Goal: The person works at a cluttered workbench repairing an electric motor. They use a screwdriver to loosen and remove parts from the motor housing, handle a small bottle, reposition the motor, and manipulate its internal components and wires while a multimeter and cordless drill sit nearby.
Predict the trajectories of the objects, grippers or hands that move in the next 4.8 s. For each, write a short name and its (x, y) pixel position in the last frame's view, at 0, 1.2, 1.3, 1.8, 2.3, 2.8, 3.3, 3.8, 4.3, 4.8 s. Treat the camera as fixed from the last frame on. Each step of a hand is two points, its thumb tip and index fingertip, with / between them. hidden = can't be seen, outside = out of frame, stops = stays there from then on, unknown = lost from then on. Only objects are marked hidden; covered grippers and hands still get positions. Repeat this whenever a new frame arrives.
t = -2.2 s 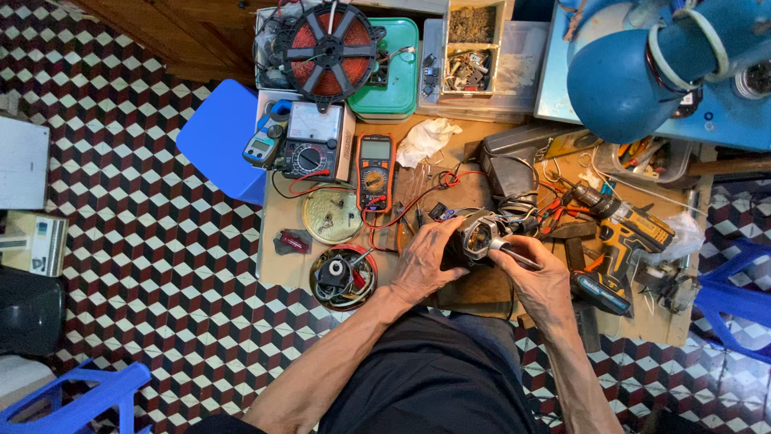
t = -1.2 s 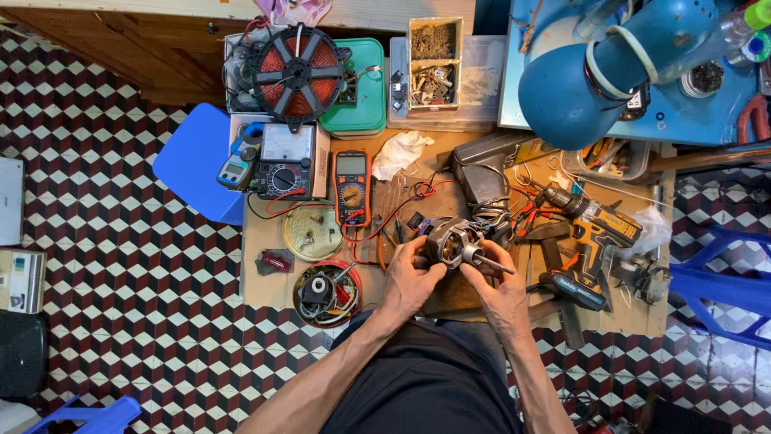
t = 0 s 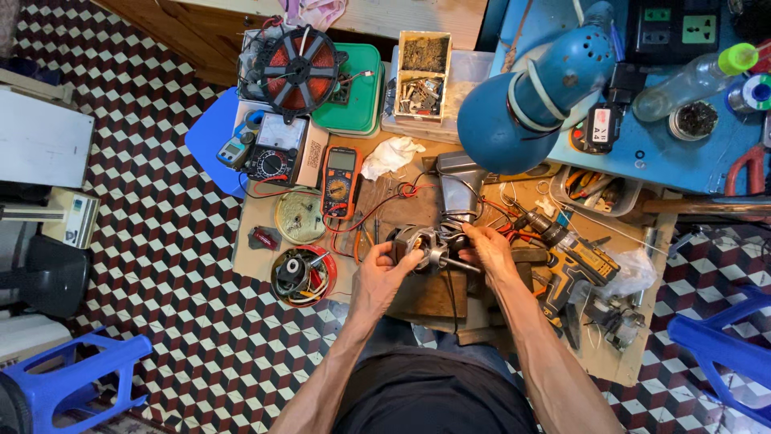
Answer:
metal electric motor with shaft: (420, 251) (416, 246) (416, 243) (413, 243) (410, 236) (415, 231) (410, 229) (413, 218) (415, 223) (416, 226)
left hand: (415, 257)/(396, 248) (409, 275)/(396, 228) (404, 271)/(402, 222) (396, 263)/(417, 221) (386, 252)/(386, 205) (420, 239)/(402, 208) (416, 222)/(414, 208) (401, 202)/(413, 205) (404, 199)/(422, 205) (403, 209)/(416, 211)
right hand: (463, 218)/(461, 227) (454, 272)/(448, 270) (457, 275)/(466, 252) (428, 271)/(426, 211) (421, 262)/(429, 210) (423, 258)/(431, 210) (416, 258)/(426, 199) (406, 284)/(403, 291) (408, 287)/(403, 292) (414, 282)/(406, 282)

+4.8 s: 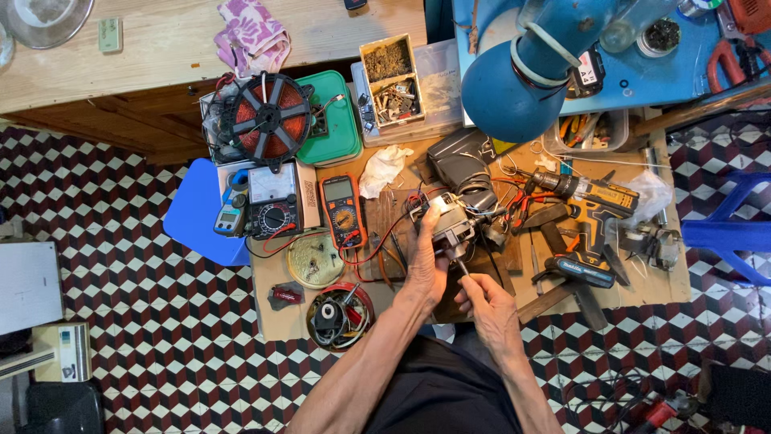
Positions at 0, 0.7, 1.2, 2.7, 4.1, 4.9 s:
metal electric motor with shaft: (447, 224) (447, 227) (446, 230) (438, 246) (452, 249) (455, 246)
left hand: (432, 211)/(441, 210) (435, 219)/(439, 215) (438, 223)/(430, 219) (453, 278)/(422, 221) (455, 278)/(439, 226) (478, 269)/(437, 226)
right hand: (466, 279)/(456, 283) (474, 282)/(472, 272) (473, 285)/(468, 276) (460, 266)/(428, 218) (491, 300)/(476, 306) (507, 293)/(488, 299)

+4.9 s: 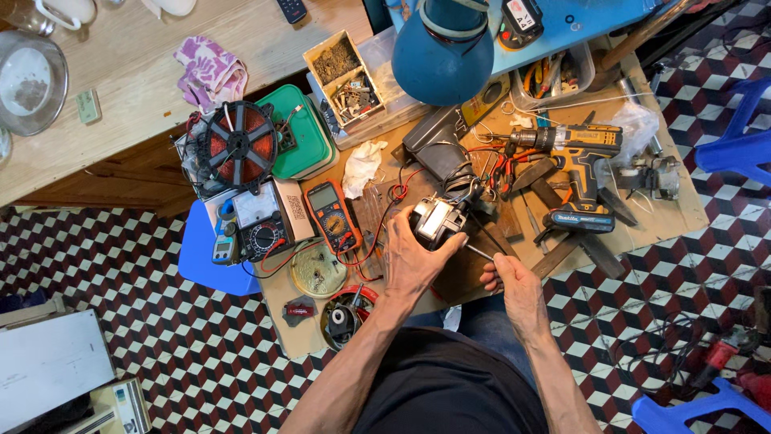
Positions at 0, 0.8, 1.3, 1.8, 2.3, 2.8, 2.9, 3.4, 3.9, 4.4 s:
right hand: (501, 257)/(484, 269) (492, 264)/(481, 271) (495, 266)/(485, 273) (500, 253)/(499, 275) (492, 255)/(488, 261) (497, 258)/(489, 276) (498, 257)/(490, 276) (497, 251)/(489, 269) (498, 256)/(488, 272) (495, 261)/(484, 276)

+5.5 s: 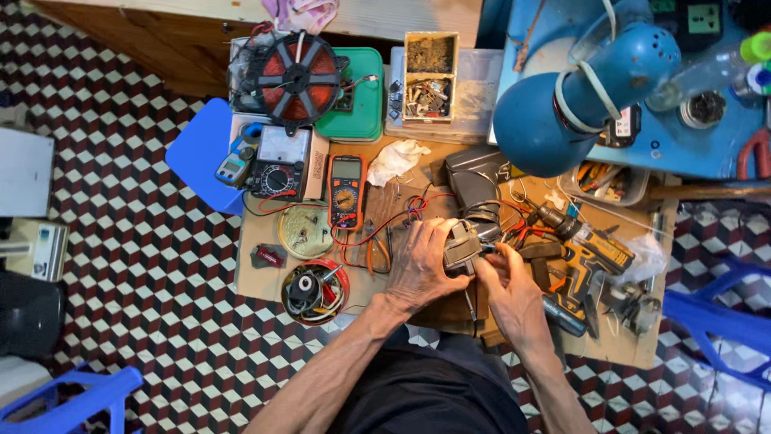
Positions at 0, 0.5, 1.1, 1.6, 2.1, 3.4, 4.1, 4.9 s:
metal electric motor with shaft: (458, 245) (445, 256) (442, 253) (441, 256) stops
left hand: (464, 275)/(453, 221) (454, 281)/(442, 226) (441, 293)/(422, 227) (441, 279)/(427, 225) (444, 275)/(421, 229) (443, 286)/(420, 226) stops
right hand: (477, 269)/(491, 249) (464, 280)/(447, 219) (464, 276)/(451, 220) (461, 279)/(442, 225) (479, 274)/(485, 237) (462, 314)/(470, 312) (467, 316)/(470, 319) (472, 308)/(461, 322)

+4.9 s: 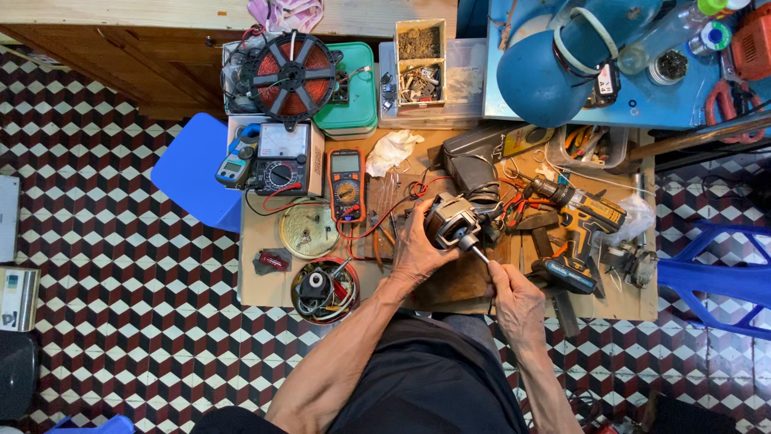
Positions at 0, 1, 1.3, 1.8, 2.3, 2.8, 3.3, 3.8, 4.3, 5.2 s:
right hand: (495, 266)/(485, 284) (503, 272)/(492, 285) (501, 271)/(488, 284) (501, 272)/(489, 285) (501, 274)/(489, 286) (499, 273)/(488, 285) (499, 277)/(486, 287) (495, 279)/(482, 287) stops

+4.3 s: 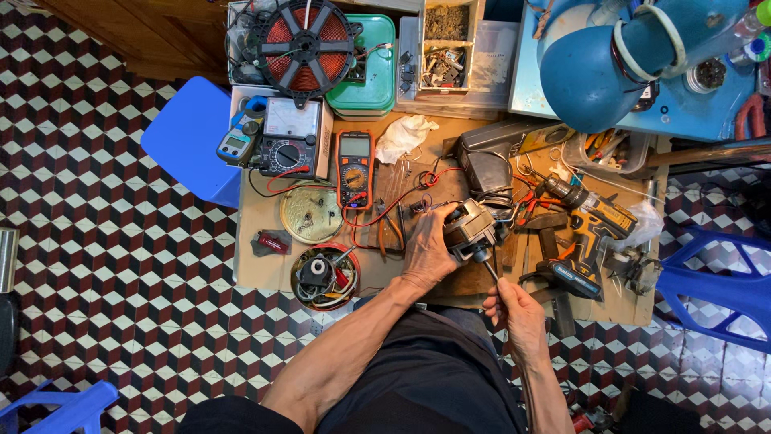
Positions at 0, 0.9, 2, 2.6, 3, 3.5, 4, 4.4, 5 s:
left hand: (470, 249)/(454, 204) (469, 250)/(450, 205) (466, 253)/(452, 212) (461, 251)/(454, 213) (462, 250)/(453, 212) (463, 251)/(453, 212) (468, 250)/(450, 202) (471, 251)/(456, 198) (436, 258)/(433, 197)
right hand: (505, 283)/(490, 291) (503, 286)/(489, 292) (492, 295)/(484, 294) (489, 292)/(480, 293) (489, 295)/(481, 295) (489, 295)/(481, 296) (490, 290)/(480, 294) (508, 288)/(505, 281) (697, 127)/(691, 124)

